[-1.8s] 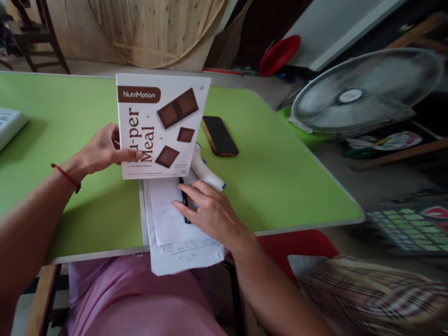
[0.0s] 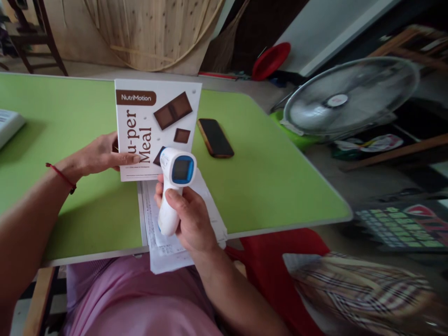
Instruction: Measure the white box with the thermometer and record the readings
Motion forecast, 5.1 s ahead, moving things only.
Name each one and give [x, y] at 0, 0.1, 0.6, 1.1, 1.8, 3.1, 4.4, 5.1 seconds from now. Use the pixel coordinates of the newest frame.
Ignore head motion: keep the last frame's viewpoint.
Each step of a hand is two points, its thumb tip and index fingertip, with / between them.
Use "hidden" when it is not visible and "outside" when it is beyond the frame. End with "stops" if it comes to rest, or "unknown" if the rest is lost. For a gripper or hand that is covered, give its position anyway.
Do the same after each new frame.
white Su-per Meal box: [156, 129] [156, 129] [155, 129] [155, 128] [157, 130] [147, 115] stops
white and blue infrared thermometer: [173, 187] [172, 187] [172, 187] [173, 187] [221, 172] [196, 163] stops
black pen: [182, 199] [182, 199] [182, 199] [182, 199] [182, 199] [189, 195] [187, 173] [185, 174]
left hand: [142, 162]/[143, 149] [142, 162]/[143, 149] [140, 162]/[143, 149] [140, 162]/[144, 149] [142, 163]/[143, 147] [128, 137]/[106, 106] [157, 222]/[148, 184] [157, 221]/[148, 184]
right hand: [165, 190]/[159, 191] [166, 190]/[160, 190] [164, 190]/[159, 190] [164, 190]/[158, 189] [203, 177]/[202, 173] [181, 179]/[171, 179] [160, 174]/[163, 178] [158, 174]/[161, 178]

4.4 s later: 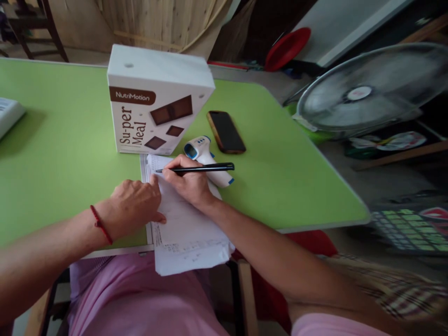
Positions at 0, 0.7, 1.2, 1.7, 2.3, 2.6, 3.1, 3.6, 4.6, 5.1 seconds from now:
black pen: [196, 169] [193, 169] [195, 167] [195, 167] [196, 166] [196, 167] [199, 165] [199, 166] [200, 165] [184, 182]
right hand: [166, 168]/[168, 173] [164, 169]/[167, 173] [165, 168]/[167, 172] [165, 169]/[168, 173] [166, 168]/[169, 172] [166, 168]/[169, 173] [170, 167]/[172, 171] [168, 168]/[172, 172] [169, 165]/[172, 170] [193, 164]/[180, 159]

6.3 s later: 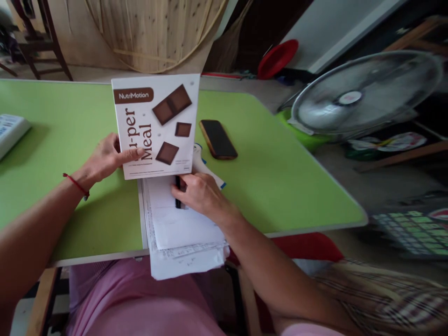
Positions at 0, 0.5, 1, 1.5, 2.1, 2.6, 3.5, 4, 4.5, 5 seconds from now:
white Su-per Meal box: [156, 126] [152, 129] [155, 128] [155, 128] [155, 129] [155, 129] [154, 130] [158, 136] [143, 114] [146, 118]
white and blue infrared thermometer: [201, 167] [199, 163] [189, 190] [173, 187] [171, 187] [170, 186] [212, 168] [201, 165] [198, 168] [198, 168]
left hand: [148, 152]/[145, 145] [146, 158]/[147, 143] [146, 159]/[146, 147] [144, 158]/[144, 147] [145, 159]/[143, 148] [145, 158]/[145, 147] [145, 161]/[144, 145] [146, 170]/[151, 149] [136, 150]/[124, 124] [154, 186]/[145, 166]
right hand: [175, 184]/[175, 183] [190, 172]/[197, 165] [182, 194]/[172, 185] [166, 188]/[161, 186] [166, 186]/[158, 184] [164, 185]/[157, 183] [203, 170]/[207, 163] [192, 167]/[199, 164] [175, 180]/[173, 176] [177, 181]/[169, 179]

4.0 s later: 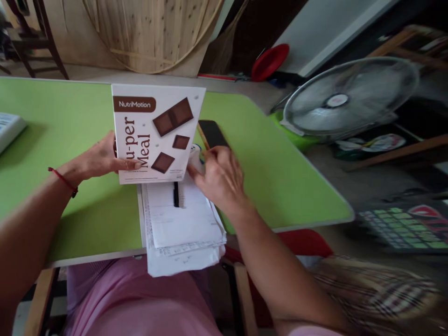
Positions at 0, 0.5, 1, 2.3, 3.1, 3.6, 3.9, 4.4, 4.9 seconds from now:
white Su-per Meal box: [156, 134] [140, 113] [143, 117] stops
black pen: [176, 190] [174, 181] [176, 181] [188, 180] [186, 180] [186, 179] [187, 179] [188, 178] [190, 177]
left hand: [144, 169]/[148, 148] [134, 149]/[121, 123] [152, 185]/[142, 165] [155, 223]/[148, 190] [154, 223]/[149, 187] [154, 223]/[148, 189] [154, 223]/[148, 191] [153, 222]/[146, 194] [154, 222]/[147, 189]
right hand: [189, 166]/[195, 163] [173, 179]/[170, 175] [174, 180]/[166, 178] [161, 181]/[162, 181] [161, 182]/[161, 182] [161, 180]/[161, 181] [161, 181]/[161, 182] [162, 179]/[163, 180] [164, 178]/[165, 180]

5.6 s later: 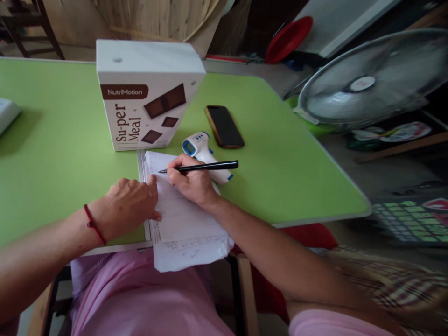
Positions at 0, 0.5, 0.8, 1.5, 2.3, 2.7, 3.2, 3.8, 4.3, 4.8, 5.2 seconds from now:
white Su-per Meal box: [147, 97] [147, 97] [147, 97] [147, 97] [146, 99] [155, 82] [162, 121] [160, 127] stops
white and blue infrared thermometer: [205, 156] [205, 156] [205, 156] [205, 156] [205, 156] [205, 156] [209, 147] [200, 200] [180, 198] stops
black pen: [199, 167] [196, 168] [196, 169] [189, 181] [176, 177] stops
left hand: [156, 214]/[149, 183] [156, 214]/[148, 184] [156, 214]/[149, 182] [155, 214]/[148, 183] [139, 137]/[122, 108] [142, 124]/[136, 114] [155, 150]/[155, 140] [144, 165]/[153, 145] [147, 168]/[158, 147] stops
right hand: [168, 170]/[170, 172] [167, 169]/[168, 172] [166, 170]/[167, 172] [178, 167]/[166, 163] [166, 182]/[166, 168] [180, 168]/[180, 162] [195, 155]/[202, 151] [186, 210]/[173, 199] [169, 206]/[161, 198] [169, 205]/[160, 195] [169, 205]/[161, 201]

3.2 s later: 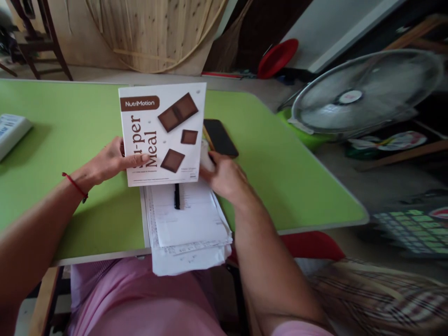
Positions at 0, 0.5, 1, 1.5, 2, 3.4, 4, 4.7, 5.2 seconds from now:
white Su-per Meal box: [162, 134] [161, 140] [160, 143] [160, 143] [162, 142] [151, 124] [149, 119] stops
white and blue infrared thermometer: [206, 159] [194, 206] [178, 205] [177, 205] [175, 205] [199, 161] stops
black pen: [177, 191] [177, 191] [177, 191] [177, 191] [177, 191] [177, 191] [175, 184] [191, 172] [187, 170]
left hand: [156, 161]/[157, 152] [146, 174]/[155, 156] [148, 177]/[159, 158] [150, 177]/[158, 160] [149, 177]/[159, 160] [135, 155]/[127, 122] [137, 136]/[98, 93] [163, 242]/[154, 197] [164, 240]/[155, 199]
right hand: [195, 165]/[201, 161] [184, 217]/[173, 207] [169, 214]/[162, 206] [169, 213]/[161, 203] [169, 212]/[162, 208] [193, 165]/[199, 154] [184, 174]/[177, 178] [168, 175]/[169, 173] [167, 174]/[168, 174]

